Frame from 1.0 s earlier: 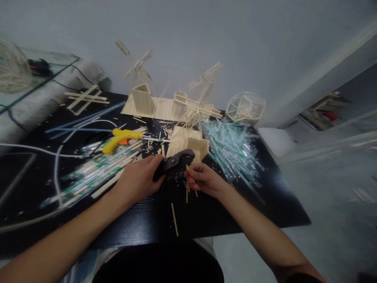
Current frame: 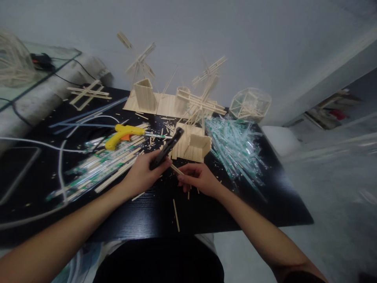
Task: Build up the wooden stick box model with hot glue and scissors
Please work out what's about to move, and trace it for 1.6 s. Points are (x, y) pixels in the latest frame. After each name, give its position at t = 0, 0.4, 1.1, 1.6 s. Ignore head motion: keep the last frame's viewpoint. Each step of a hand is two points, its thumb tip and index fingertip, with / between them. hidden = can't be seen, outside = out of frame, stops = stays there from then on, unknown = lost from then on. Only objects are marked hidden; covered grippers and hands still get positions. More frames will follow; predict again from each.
black-handled scissors: (167, 149) (163, 147) (157, 143) (158, 140)
short wooden stick: (178, 171) (176, 168) (191, 174) (191, 174)
left hand: (172, 161)/(167, 166) (170, 157)/(164, 162) (162, 150)/(158, 149) (161, 148)/(155, 150)
right hand: (177, 178)/(176, 176) (179, 173)/(179, 176) (183, 167)/(183, 168) (203, 196)/(190, 172)

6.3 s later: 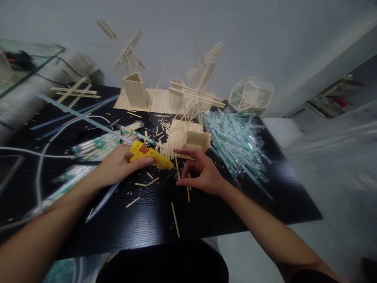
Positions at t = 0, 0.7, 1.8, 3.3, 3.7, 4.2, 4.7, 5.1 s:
yellow hot glue gun: (149, 155) (146, 149) (128, 131) (116, 136) stops
short wooden stick: (177, 168) (177, 170) (184, 161) (181, 167) (178, 167) (176, 169) stops
thin wooden stick: (176, 220) (176, 220) (176, 220) (175, 218) (170, 167) (175, 170) stops
left hand: (152, 160)/(155, 162) (148, 153)/(144, 159) (135, 138)/(122, 145) (180, 233)/(174, 205) (170, 180)/(165, 148) (176, 185)/(173, 155) (176, 186)/(173, 158) (174, 183)/(171, 154)
right hand: (177, 188)/(177, 152) (176, 191)/(176, 154) (183, 181)/(186, 146) (180, 185)/(181, 148) (178, 187)/(178, 149) (176, 188)/(175, 153) (175, 191)/(175, 154) (179, 188)/(176, 151)

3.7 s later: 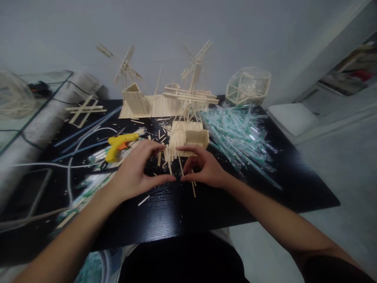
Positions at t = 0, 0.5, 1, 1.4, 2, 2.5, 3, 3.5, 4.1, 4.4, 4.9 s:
thin wooden stick: (170, 165) (176, 168) (176, 168) (175, 167) (177, 171) (177, 172) (177, 171) stops
left hand: (173, 178)/(166, 149) (180, 182)/(174, 155) (180, 183)/(175, 157) (178, 181)/(172, 154) (180, 188)/(176, 157) (177, 187)/(177, 155) (176, 183)/(177, 156) stops
right hand: (181, 184)/(178, 149) (180, 185)/(177, 153) (179, 187)/(176, 153) (182, 184)/(177, 151) (179, 176)/(180, 179) (178, 176)/(180, 177) (179, 175)/(181, 176) (178, 176)/(181, 177) (178, 175)/(180, 176) stops

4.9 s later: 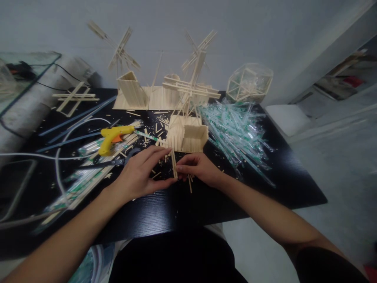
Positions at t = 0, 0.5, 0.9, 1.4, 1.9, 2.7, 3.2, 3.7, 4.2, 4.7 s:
short wooden stick: (175, 164) (174, 161) (174, 161) (168, 168) (167, 161) (163, 153) (169, 159) stops
thin wooden stick: (173, 164) (172, 162) (172, 162) (166, 170) (166, 162) (163, 155) (169, 161) stops
left hand: (173, 177)/(173, 151) (173, 173)/(171, 148) (168, 165)/(165, 146) (162, 157)/(158, 164) (157, 150)/(150, 163) (149, 145)/(144, 156) (156, 151)/(152, 161) (156, 151)/(152, 163) (156, 152)/(154, 163) (162, 159)/(162, 151)
right hand: (175, 169)/(175, 170) (175, 168)/(173, 169) (174, 167)/(173, 168) (173, 173)/(172, 173) (178, 160)/(173, 162) (178, 165)/(181, 154) (175, 168)/(174, 157) (178, 165)/(175, 161) (179, 164)/(176, 161) (180, 161)/(178, 158)

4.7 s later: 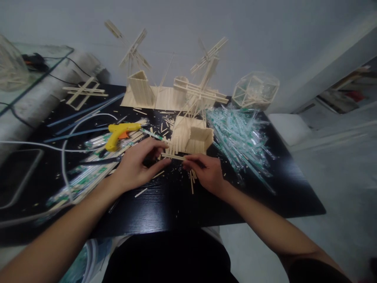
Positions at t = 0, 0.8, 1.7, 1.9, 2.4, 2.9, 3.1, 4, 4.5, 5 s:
left hand: (169, 158)/(168, 150) (169, 160)/(171, 157) (173, 166)/(176, 162) (172, 165)/(175, 162) (168, 158)/(169, 156) (169, 158)/(169, 154) (173, 165)/(175, 159) stops
right hand: (184, 161)/(183, 158) (182, 163)/(181, 159) (179, 166)/(177, 163) (179, 166)/(177, 163) (181, 162)/(180, 158) (186, 154)/(185, 163) (182, 158)/(183, 167) (184, 156)/(182, 167) (191, 151)/(195, 164) (188, 153)/(185, 159)

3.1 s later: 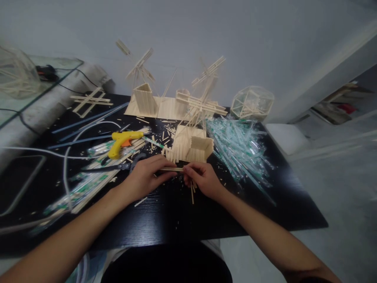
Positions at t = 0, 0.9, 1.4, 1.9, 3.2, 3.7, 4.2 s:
right hand: (183, 167)/(184, 176) (185, 165)/(182, 176) (191, 159)/(195, 172) (188, 161)/(186, 167) (188, 162)/(190, 169) (183, 167)/(183, 175) (185, 166)/(184, 172)

